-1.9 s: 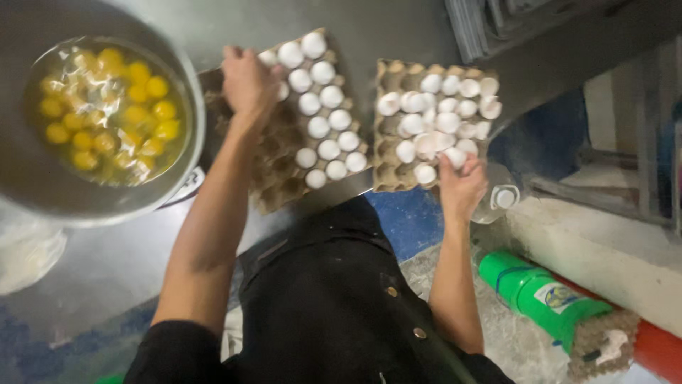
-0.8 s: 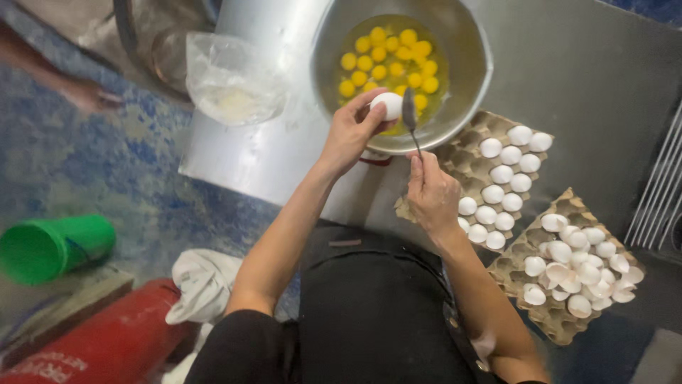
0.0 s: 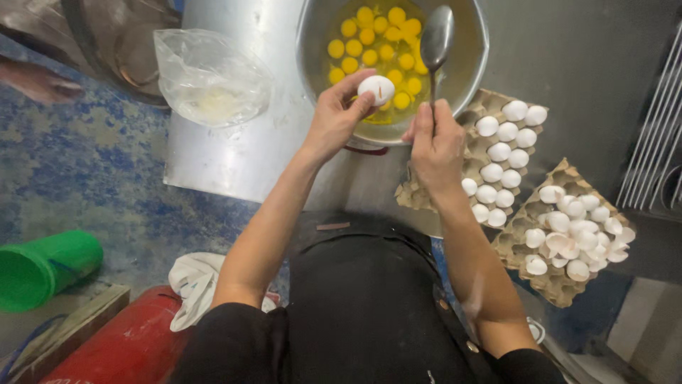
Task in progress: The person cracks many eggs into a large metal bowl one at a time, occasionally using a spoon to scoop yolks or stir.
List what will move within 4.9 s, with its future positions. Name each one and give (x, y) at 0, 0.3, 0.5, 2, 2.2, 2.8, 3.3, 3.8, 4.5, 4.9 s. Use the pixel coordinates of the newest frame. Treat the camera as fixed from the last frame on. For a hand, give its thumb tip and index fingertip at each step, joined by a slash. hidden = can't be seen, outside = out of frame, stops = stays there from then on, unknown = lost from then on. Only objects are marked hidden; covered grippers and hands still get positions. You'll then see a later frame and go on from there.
metal spoon: (434, 62) (437, 59) (432, 61) (430, 38) (441, 34) (534, 147) (680, 252) (609, 212) (457, 125) (425, 63)
white egg: (376, 91) (379, 94) (381, 96) (395, 100) (422, 88) (478, 166) (620, 247) hidden hidden hidden
white egg: (487, 126) (487, 126) (487, 126) (487, 126) (487, 126) (487, 126) (490, 127) (493, 127) (374, 90) (376, 94)
left hand: (370, 93)/(373, 73) (374, 98)/(379, 76) (375, 99)/(380, 76) (385, 97)/(393, 84) (379, 102)/(381, 73) (485, 160)/(459, 154) (479, 137)/(502, 117) (484, 145)/(500, 111) (368, 92)/(371, 73) (370, 97)/(375, 75)
right hand: (423, 104)/(419, 123) (415, 101)/(421, 110) (402, 111)/(415, 98) (409, 97)/(427, 96) (424, 94)/(444, 94) (477, 188)/(495, 156) (606, 240)/(624, 258) (610, 244)/(608, 251) (416, 149)/(414, 146) (412, 106)/(413, 109)

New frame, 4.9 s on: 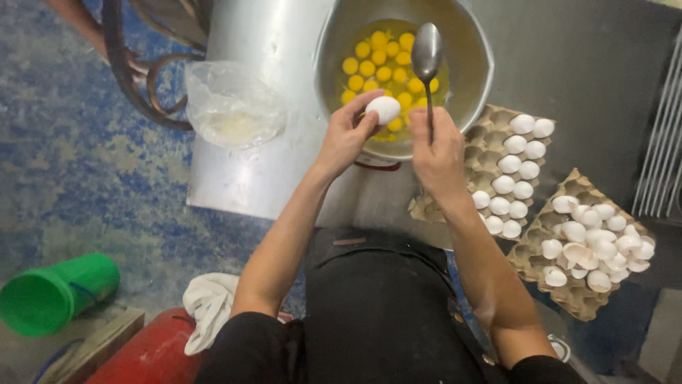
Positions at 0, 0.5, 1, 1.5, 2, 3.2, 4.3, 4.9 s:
metal spoon: (427, 80) (424, 67) (414, 63) (423, 65) (420, 67) (673, 303) (489, 151) (414, 123)
white egg: (383, 110) (393, 119) (395, 113) (399, 118) (411, 108) (591, 278) hidden hidden
white egg: (522, 125) (522, 125) (522, 125) (522, 125) (522, 125) (524, 134) (462, 122) (393, 110)
left hand: (377, 113)/(381, 93) (394, 119)/(393, 102) (396, 111)/(410, 108) (393, 109)/(404, 105) (383, 116)/(388, 104) (522, 146)/(524, 120) (457, 122)/(462, 104) (391, 112)/(397, 91)
right hand: (416, 119)/(418, 122) (399, 123)/(410, 111) (398, 121)/(414, 111) (409, 119)/(422, 115) (419, 115)/(425, 104) (603, 282)/(613, 294) (485, 176)/(483, 177) (425, 158)/(423, 154)

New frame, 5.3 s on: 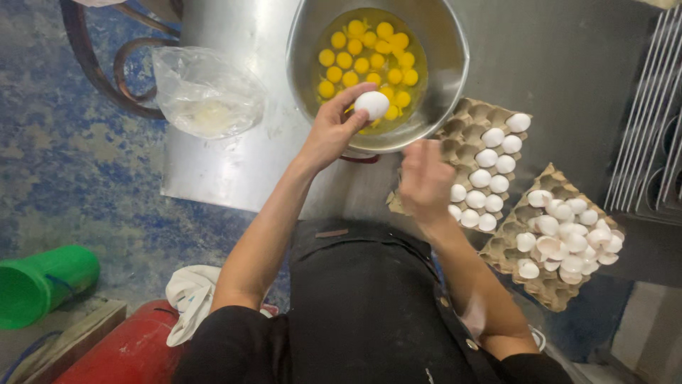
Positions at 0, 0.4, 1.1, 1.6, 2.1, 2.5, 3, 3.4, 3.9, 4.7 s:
metal spoon: (408, 90) (430, 62) (402, 59) (406, 53) (429, 62) (511, 183) (602, 328) (597, 301) (422, 129) (386, 70)
white egg: (372, 106) (381, 111) (379, 109) (380, 105) (398, 97) (479, 202) (566, 307) (548, 295) stops
white egg: (492, 138) (492, 138) (492, 138) (492, 138) (492, 138) (492, 138) (500, 145) (495, 130) (401, 112) (360, 112)
left hand: (367, 113)/(374, 88) (375, 118)/(382, 91) (377, 112)/(383, 104) (372, 99)/(380, 88) (394, 90)/(383, 80) (470, 189)/(455, 191) (503, 154)/(502, 132) (496, 136)/(493, 119) (397, 111)/(402, 94) (356, 112)/(361, 91)
right hand: (413, 149)/(408, 150) (407, 110)/(414, 99) (384, 113)/(400, 110) (388, 103)/(395, 99) (408, 110)/(425, 104) (463, 204)/(481, 191) (558, 297)/(562, 316) (569, 297)/(559, 301) (423, 160)/(423, 165) (365, 119)/(372, 99)

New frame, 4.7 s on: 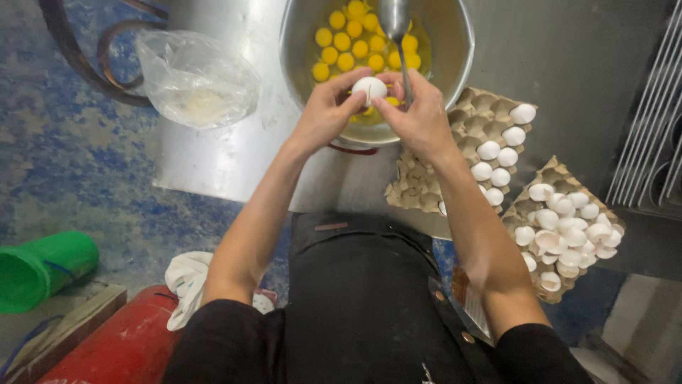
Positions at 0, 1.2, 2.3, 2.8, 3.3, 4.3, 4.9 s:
metal spoon: (400, 45) (409, 32) (507, 161) (625, 305) (599, 294) (423, 71) (406, 42)
white egg: (369, 91) (381, 84) (457, 184) (563, 288) (545, 295) hidden hidden
white egg: (523, 114) (523, 114) (523, 114) (528, 125) (517, 113) (370, 83) (373, 91)
left hand: (365, 92)/(370, 69) (376, 77)/(384, 69) (476, 180)/(456, 178) (542, 140)/(540, 114) (528, 118)/(517, 106) (365, 93)/(370, 68) (376, 94)/(372, 71)
right hand: (375, 99)/(383, 77) (391, 84)/(398, 75) (458, 184)/(476, 169) (572, 280)/(587, 295) (556, 286)/(562, 293) (410, 115)/(407, 126) (382, 95)/(403, 92)

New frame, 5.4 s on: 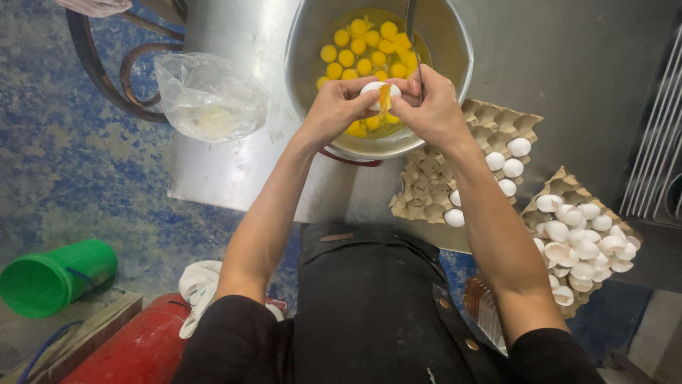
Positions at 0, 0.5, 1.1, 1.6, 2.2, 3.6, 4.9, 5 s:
metal spoon: (413, 41) (420, 45) (476, 110) (573, 160) (662, 205) (406, 127) (407, 62) (408, 61)
white egg: (382, 96) (391, 93) (457, 139) (552, 221) (620, 222) hidden hidden hidden
white egg: (494, 161) (494, 161) (494, 161) (494, 161) (488, 163) (384, 109) stops
left hand: (376, 91)/(378, 80) (370, 105)/(366, 72) (446, 139)/(423, 137) (497, 187)/(488, 182) (493, 175)/(485, 157) (379, 111)/(381, 94) (383, 113)/(395, 108) (382, 110)/(392, 103)
right hand: (391, 94)/(408, 91) (409, 99)/(432, 101) (437, 154)/(456, 136) (521, 222)/(532, 214) (591, 219)/(616, 219) (409, 159)/(405, 152) (390, 117)/(405, 106) (391, 119)/(407, 109)

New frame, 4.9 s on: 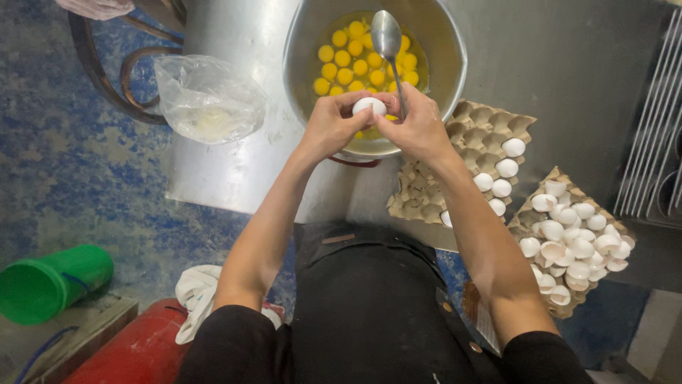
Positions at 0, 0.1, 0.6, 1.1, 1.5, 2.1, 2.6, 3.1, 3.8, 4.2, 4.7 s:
metal spoon: (392, 60) (394, 59) (401, 55) (418, 56) (435, 84) (581, 239) (660, 264) (619, 186) (392, 127) (406, 104) (394, 94)
white egg: (369, 109) (371, 108) (372, 106) (384, 97) (408, 120) (537, 248) (608, 256) hidden hidden hidden hidden
white egg: (483, 182) (483, 182) (483, 182) (483, 182) (483, 182) (483, 182) (482, 186) (461, 176) (356, 108) stops
left hand: (369, 110)/(381, 105) (369, 107)/(379, 100) (364, 100)/(372, 92) (368, 105)/(358, 78) (407, 120)/(386, 120) (487, 198)/(484, 183) (487, 198)/(483, 181) (464, 190)/(465, 154) (353, 114)/(353, 94) stops
right hand: (376, 114)/(392, 103) (378, 116)/(393, 106) (383, 109)/(392, 101) (405, 109)/(424, 101) (403, 140)/(422, 116) (519, 242)/(540, 246) (594, 249)/(617, 261) (586, 196)/(585, 202) (393, 163)/(394, 156) (398, 140)/(394, 146) (394, 132)/(394, 139)

